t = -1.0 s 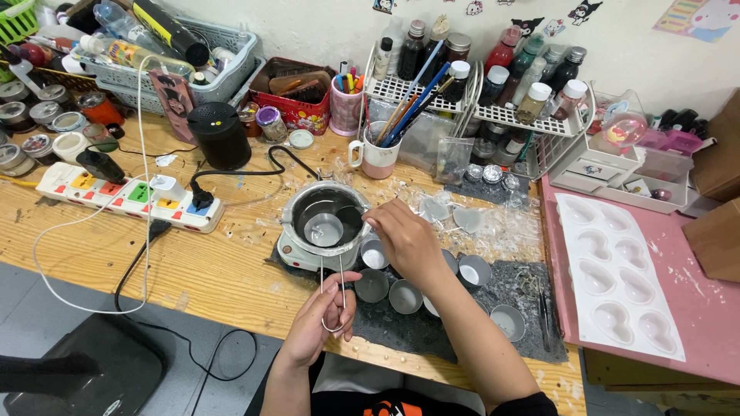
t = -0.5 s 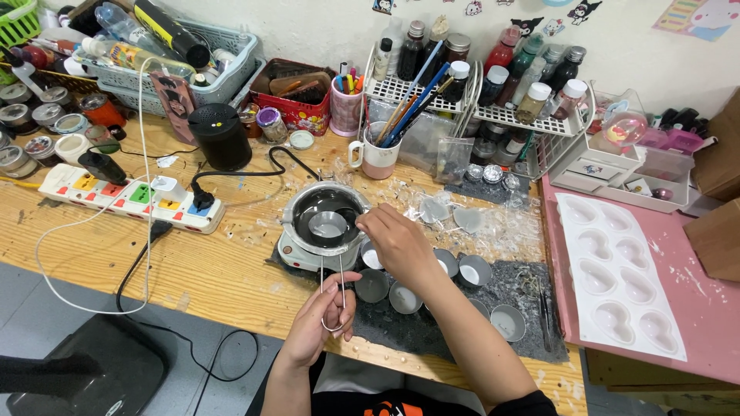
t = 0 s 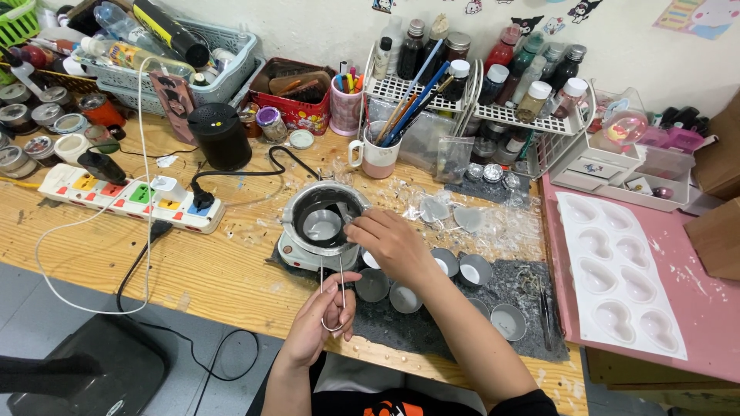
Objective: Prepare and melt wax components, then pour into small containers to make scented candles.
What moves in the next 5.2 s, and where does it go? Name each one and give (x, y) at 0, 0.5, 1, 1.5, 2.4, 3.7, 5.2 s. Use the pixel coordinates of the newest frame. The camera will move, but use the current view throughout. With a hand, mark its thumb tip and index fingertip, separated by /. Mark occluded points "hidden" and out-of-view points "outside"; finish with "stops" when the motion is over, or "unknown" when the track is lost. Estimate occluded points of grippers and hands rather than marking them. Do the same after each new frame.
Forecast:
metal spoon: (347, 217) (356, 226) (353, 209) (350, 206) (347, 200) (351, 239) (379, 221)
small round metal tin: (323, 224) (317, 228) (326, 230) (337, 230) (337, 230) (341, 218) (334, 208)
left hand: (331, 284)/(359, 277) (332, 284)/(360, 278) (333, 284)/(360, 278) (335, 284)/(362, 279) (335, 285)/(362, 281) (334, 284)/(362, 280) (348, 285)/(371, 280)
right hand: (359, 241)/(350, 227) (365, 223)/(365, 220) (361, 222)/(364, 220) (371, 189)/(362, 193) (384, 177)/(372, 184) (373, 250)/(364, 242) (422, 209)/(408, 212)

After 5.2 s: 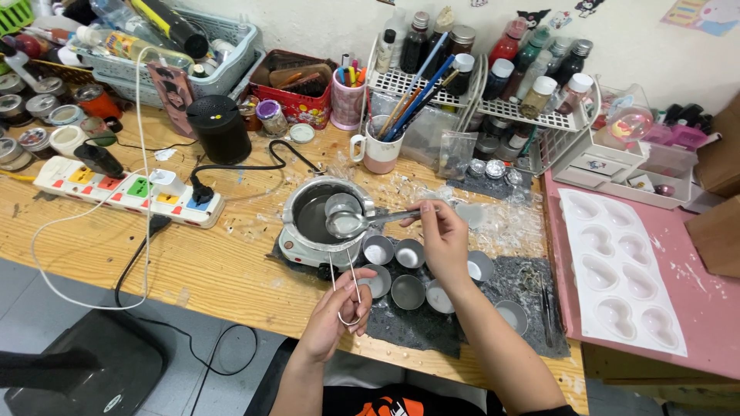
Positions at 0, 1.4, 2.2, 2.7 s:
metal spoon: (382, 217) (499, 226) (368, 214) (344, 221)
small round metal tin: (342, 206) (342, 206) (342, 206) (326, 210)
right hand: (426, 205)/(411, 208) (559, 244)/(540, 240) (378, 224)/(374, 218) (353, 227)/(346, 216)

